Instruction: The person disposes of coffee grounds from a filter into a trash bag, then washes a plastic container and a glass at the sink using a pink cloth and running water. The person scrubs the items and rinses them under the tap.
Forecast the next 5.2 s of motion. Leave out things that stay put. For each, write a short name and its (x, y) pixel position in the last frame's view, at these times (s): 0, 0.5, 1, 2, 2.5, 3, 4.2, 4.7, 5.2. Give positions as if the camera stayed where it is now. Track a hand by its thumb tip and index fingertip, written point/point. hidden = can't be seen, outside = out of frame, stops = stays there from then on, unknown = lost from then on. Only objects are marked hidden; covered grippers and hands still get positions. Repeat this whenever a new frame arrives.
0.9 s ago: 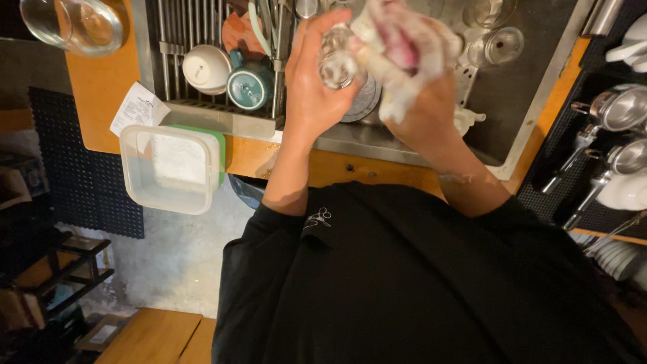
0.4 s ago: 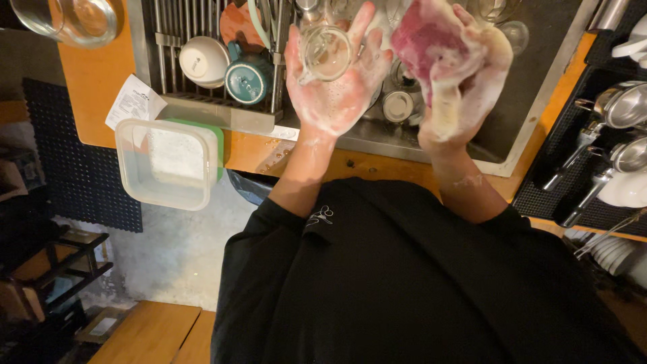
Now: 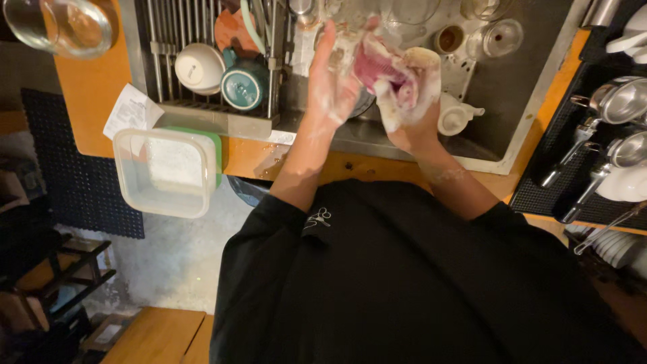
pink soapy cloth: (392, 71) (470, 69) (459, 64) (484, 67) (478, 75) (474, 73) (379, 37) (426, 33) (439, 63)
small glass pitcher: (343, 49) (337, 9) outside hidden hidden hidden hidden hidden hidden
metal spoon: hidden (412, 44) (412, 44) (412, 44) (416, 49) (397, 42) (360, 59) (307, 51) hidden
left hand: (327, 24)/(362, 11) outside outside (378, 17)/outside (412, 48)/(415, 40) (382, 44)/(378, 40) (353, 72)/(366, 66) (311, 72)/(308, 64) (319, 65)/(315, 61)
right hand: (381, 80)/(403, 53) (466, 74)/(483, 60) (457, 66)/(475, 53) (485, 65)/(503, 52) (479, 78)/(498, 64) (476, 75)/(493, 56) (375, 36)/(376, 37) (425, 38)/(446, 24) (429, 72)/(438, 62)

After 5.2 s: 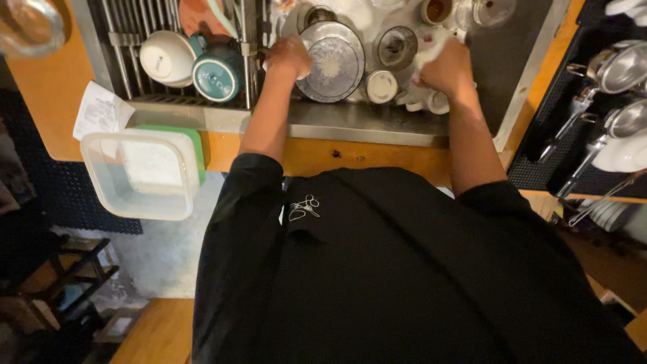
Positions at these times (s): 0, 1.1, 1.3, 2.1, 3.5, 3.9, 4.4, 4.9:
pink soapy cloth: (429, 53) (420, 54) (421, 52) (425, 60) (382, 51) (386, 52) (414, 40) hidden
clear drinking glass: (396, 47) (396, 47) (396, 47) (396, 47) (357, 76) (351, 73) (335, 35) (295, 63)
round gray plastic container: (330, 62) (330, 62) (330, 62) (320, 60) (269, 67) (269, 67) (269, 67) hidden
left hand: (301, 58)/(297, 52) (357, 26)/(345, 12) (344, 28)/(335, 11) (375, 54)/(372, 38) (368, 53)/(373, 62) (353, 43)/(364, 60) (355, 67)/(320, 12) (328, 77)/(265, 30)
right hand: (419, 64)/(428, 52) (415, 48)/(418, 40) (416, 49)/(419, 40) (419, 59)/(424, 47) (365, 35)/(371, 33) (374, 36)/(380, 45) (415, 37)/(413, 27) unknown

